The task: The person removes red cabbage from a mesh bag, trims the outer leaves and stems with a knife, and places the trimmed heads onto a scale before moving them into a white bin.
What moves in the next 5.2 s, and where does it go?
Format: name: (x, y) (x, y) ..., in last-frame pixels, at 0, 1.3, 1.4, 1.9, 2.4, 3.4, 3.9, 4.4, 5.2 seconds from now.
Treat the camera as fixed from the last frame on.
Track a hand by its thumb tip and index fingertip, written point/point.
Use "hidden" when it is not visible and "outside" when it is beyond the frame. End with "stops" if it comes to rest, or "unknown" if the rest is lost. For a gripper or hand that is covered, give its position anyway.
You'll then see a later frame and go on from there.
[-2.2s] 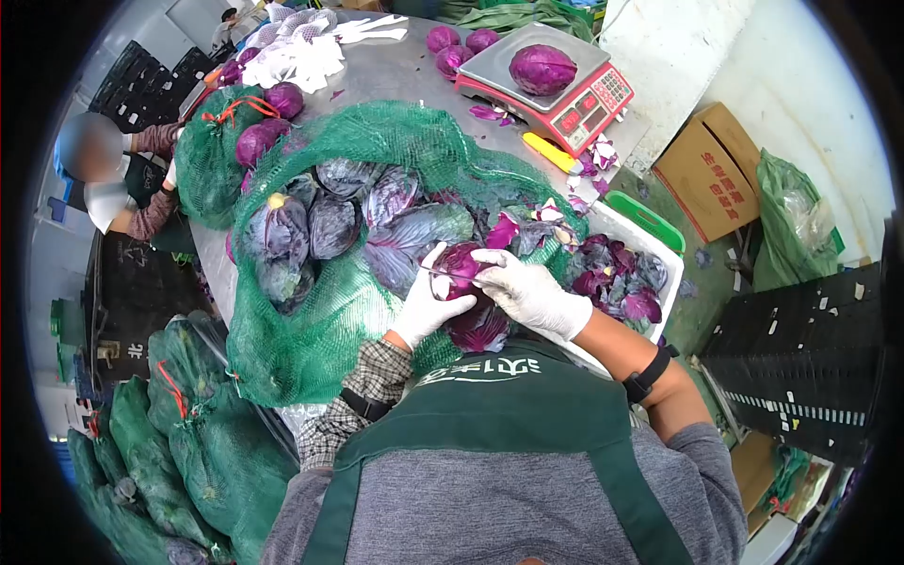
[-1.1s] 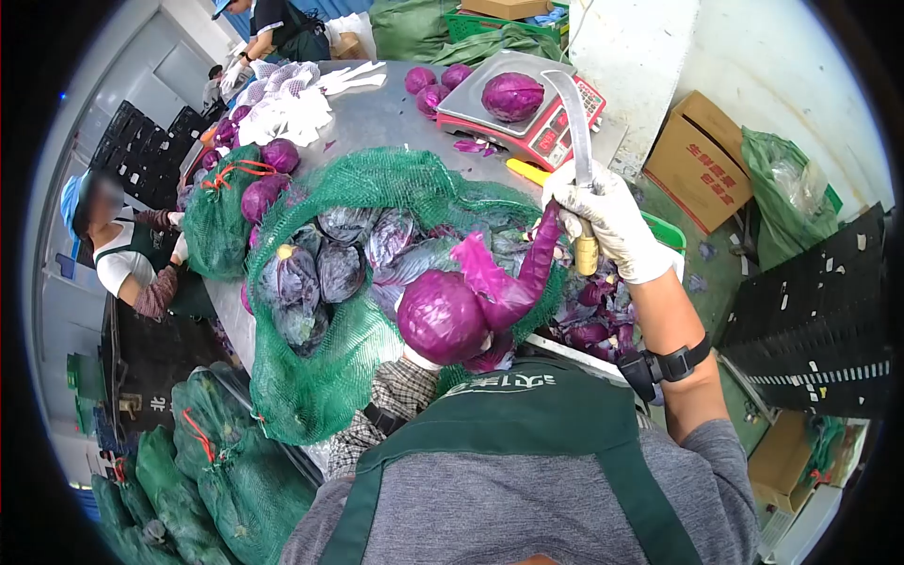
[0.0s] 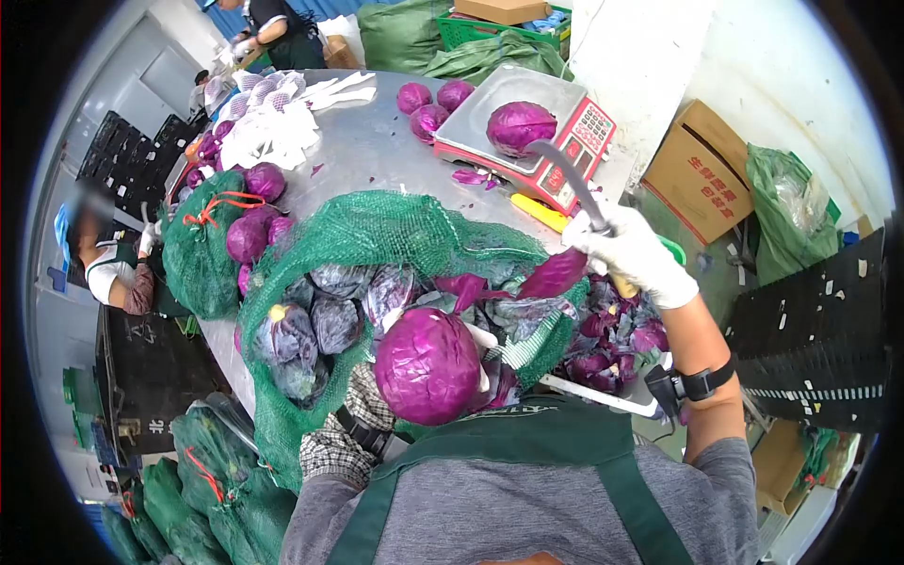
curved knife with wooden handle: (590, 209) (585, 168) (590, 165) (576, 106) (599, 114) (667, 267) (642, 296) (623, 312) (672, 315)
round red cabbage: (427, 364) (313, 166) (310, 184) (325, 197) stops
purple cabbage leaves: (551, 275) (586, 219) (590, 217) (578, 166) (587, 155) (644, 272) (606, 303) (588, 319) (525, 70)
left hand: (429, 322)/(488, 337) (296, 150)/(295, 159) (308, 164)/(295, 172) (503, 176)/(503, 130) (519, 218)/(516, 191) (451, 155)/(452, 145) (541, 290)/(539, 270) (578, 313)/(574, 307) (551, 98)/(534, 72)
right hand: (577, 237)/(574, 232) (586, 192)/(583, 194) (590, 186)/(584, 184) (589, 136)/(588, 140) (608, 133)/(606, 137) (660, 259)/(648, 255) (633, 292)/(621, 291) (611, 317)/(603, 315) (657, 320)/(656, 319)

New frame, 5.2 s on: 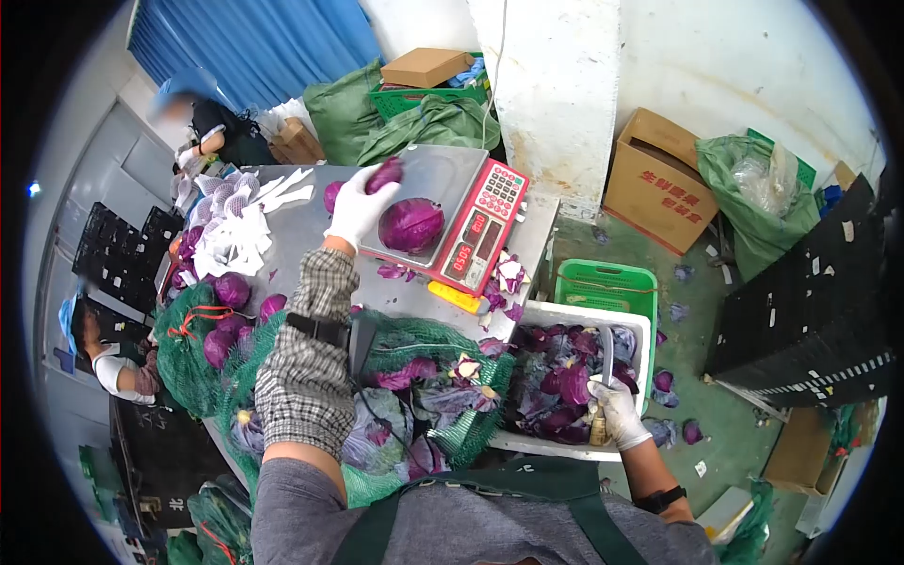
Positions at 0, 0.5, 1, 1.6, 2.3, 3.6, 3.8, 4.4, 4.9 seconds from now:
curved knife with wooden handle: (606, 374) (588, 335) (443, 346) (453, 333) (461, 336) (456, 326) (460, 329) (459, 318) (455, 310)
oval red cabbage: (411, 225) (411, 225) (392, 215) (316, 231) (300, 229) (310, 242) (306, 243) (318, 229) (316, 234)
left hand: (411, 199)/(398, 170) (410, 213)/(389, 152) (397, 211)/(382, 191) (316, 210)/(301, 234) (290, 195)/(270, 195) (310, 213)/(284, 226) (319, 229)/(292, 237) (312, 201)/(306, 215) (200, 364)/(200, 357)
right hand: (589, 383)/(589, 382) (573, 342)/(568, 334) (457, 349)/(457, 354) (449, 344)/(455, 352) (453, 348)/(462, 353) (457, 348)/(466, 343) (459, 350)/(460, 341) (460, 345)/(462, 337) (457, 331)/(459, 331)

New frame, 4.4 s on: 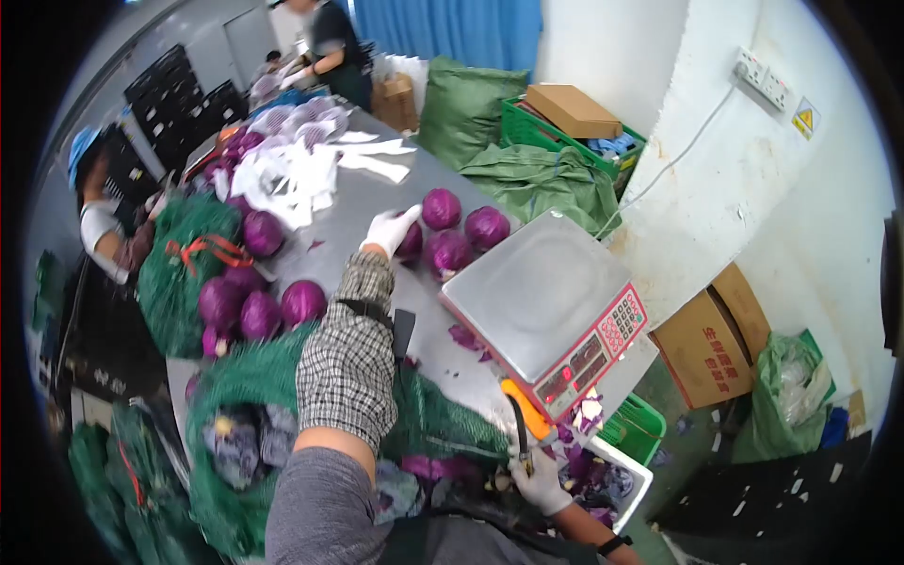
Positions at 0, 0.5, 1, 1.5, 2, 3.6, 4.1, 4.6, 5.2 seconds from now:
curved knife with wooden handle: (521, 435) (522, 426) (347, 459) (313, 374) (444, 555) (387, 530) hidden hidden hidden
round red cabbage: hidden (294, 411) (294, 411) (300, 397) (396, 544) (368, 554) (348, 542) (371, 554) (392, 552)
left hand: (420, 208)/(398, 214) (193, 377)/(194, 350) (213, 462)/(199, 443) (277, 382)/(269, 360) (404, 563)/(375, 508) outside/(337, 533) (321, 557)/(319, 537) outside/(334, 540) outside
right hand: (510, 463)/(514, 454) (511, 445)/(512, 444) (357, 485)/(358, 479) (313, 391)/(313, 393) outside/(434, 559) (405, 551)/(404, 539) (395, 552)/(403, 535) outside/(405, 545) (387, 552)/(389, 531)

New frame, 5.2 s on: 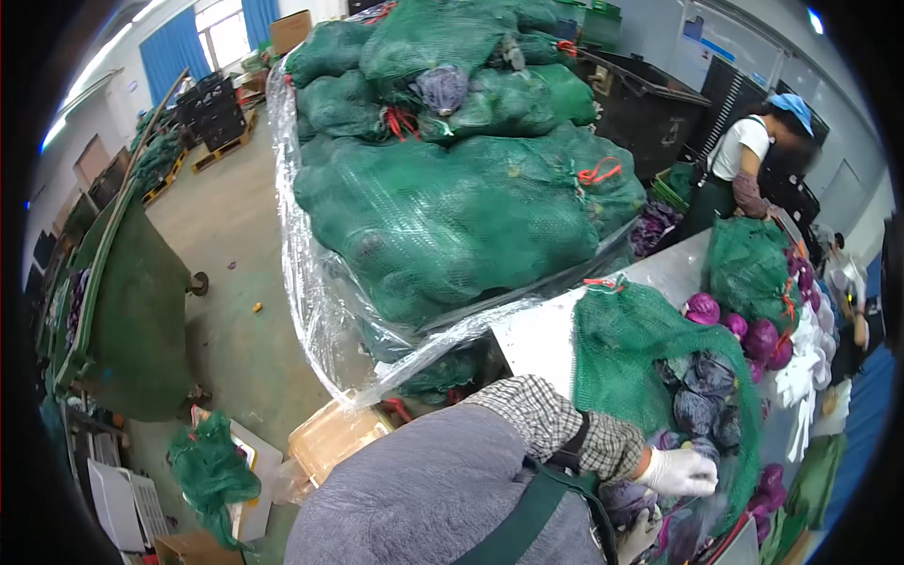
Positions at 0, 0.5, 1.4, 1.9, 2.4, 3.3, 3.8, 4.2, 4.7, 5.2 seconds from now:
round red cabbage: (629, 504) (630, 485) (625, 499) (626, 498) (624, 495) (614, 489) (621, 482) (626, 478) (613, 474) (610, 480)
left hand: (702, 483)/(702, 474) (619, 500)/(660, 460) (612, 515)/(659, 478) (614, 514)/(658, 476) (607, 507)/(657, 480) (589, 500)/(648, 478) (600, 489)/(651, 466) (609, 486)/(657, 465) (586, 482)/(642, 459) (585, 491)/(644, 462)
right hand: (644, 507)/(651, 505) outside (629, 521)/(648, 515) (634, 519)/(655, 511) (660, 508)/(653, 507) (635, 500)/(631, 503) (627, 519)/(640, 512) (623, 501)/(629, 499) (634, 488)/(631, 490) (630, 499)/(629, 500)

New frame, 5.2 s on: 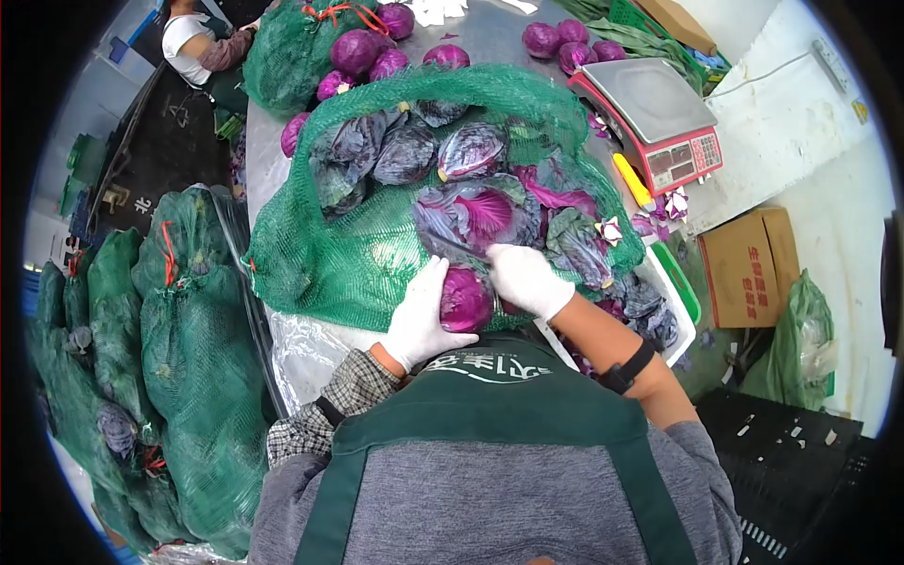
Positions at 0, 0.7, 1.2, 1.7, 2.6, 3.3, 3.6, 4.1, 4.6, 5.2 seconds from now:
curved knife with wooden handle: (477, 254) (477, 271) (470, 268) (488, 253) (461, 269) (454, 272) (464, 270) (483, 255) (469, 270) (537, 245)
round red cabbage: (462, 299) (455, 301) (455, 303) (437, 302) (457, 302) (457, 305) (458, 304) (440, 312) (439, 308) (434, 292)
left hand: (469, 338)/(441, 260) (467, 337)/(428, 264) (464, 340)/(432, 264) (449, 325)/(408, 264) (471, 336)/(436, 260) (470, 336)/(439, 259) (468, 335)/(441, 261) (444, 351)/(418, 273) (449, 346)/(424, 271) (440, 331)/(418, 257)
right hand: (496, 270)/(500, 266) (481, 281)/(484, 275) (469, 286)/(477, 273) (497, 267)/(496, 247) (461, 286)/(465, 279) (459, 285)/(464, 277) (458, 281)/(462, 274) (478, 263)/(488, 258) (450, 281)/(452, 284) (518, 255)/(522, 263)

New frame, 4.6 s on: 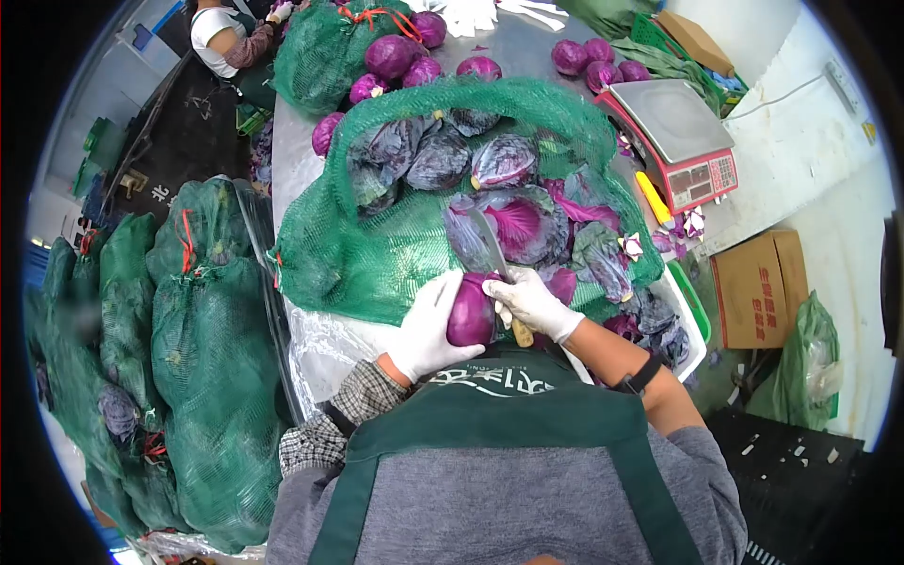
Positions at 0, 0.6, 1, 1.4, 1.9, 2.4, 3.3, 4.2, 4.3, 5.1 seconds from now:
curved knife with wooden handle: (501, 275) (566, 254) (600, 264) (582, 276) (636, 265) (546, 262) (606, 263) hidden hidden (627, 270)
round red cabbage: (470, 311) (465, 295) (492, 277) (518, 275) (460, 278) (481, 267) (552, 244) (570, 272) (569, 270) (549, 285)
left hand: (477, 349)/(459, 273) (468, 334)/(451, 260) (499, 308)/(478, 240) (528, 312)/(496, 227) (463, 300)/(436, 246) (477, 281)/(455, 232) (558, 276)/(526, 207) (575, 304)/(565, 230) (576, 304)/(563, 230) (539, 327)/(532, 249)
right hand: (482, 285)/(484, 289) (548, 264)/(552, 271) (583, 280)/(597, 272) (574, 277)/(580, 275) (627, 273)/(639, 267) (525, 272)/(521, 255) (594, 269)/(590, 251) (588, 272)/(599, 250) (588, 270)/(599, 247) (610, 280)/(615, 262)

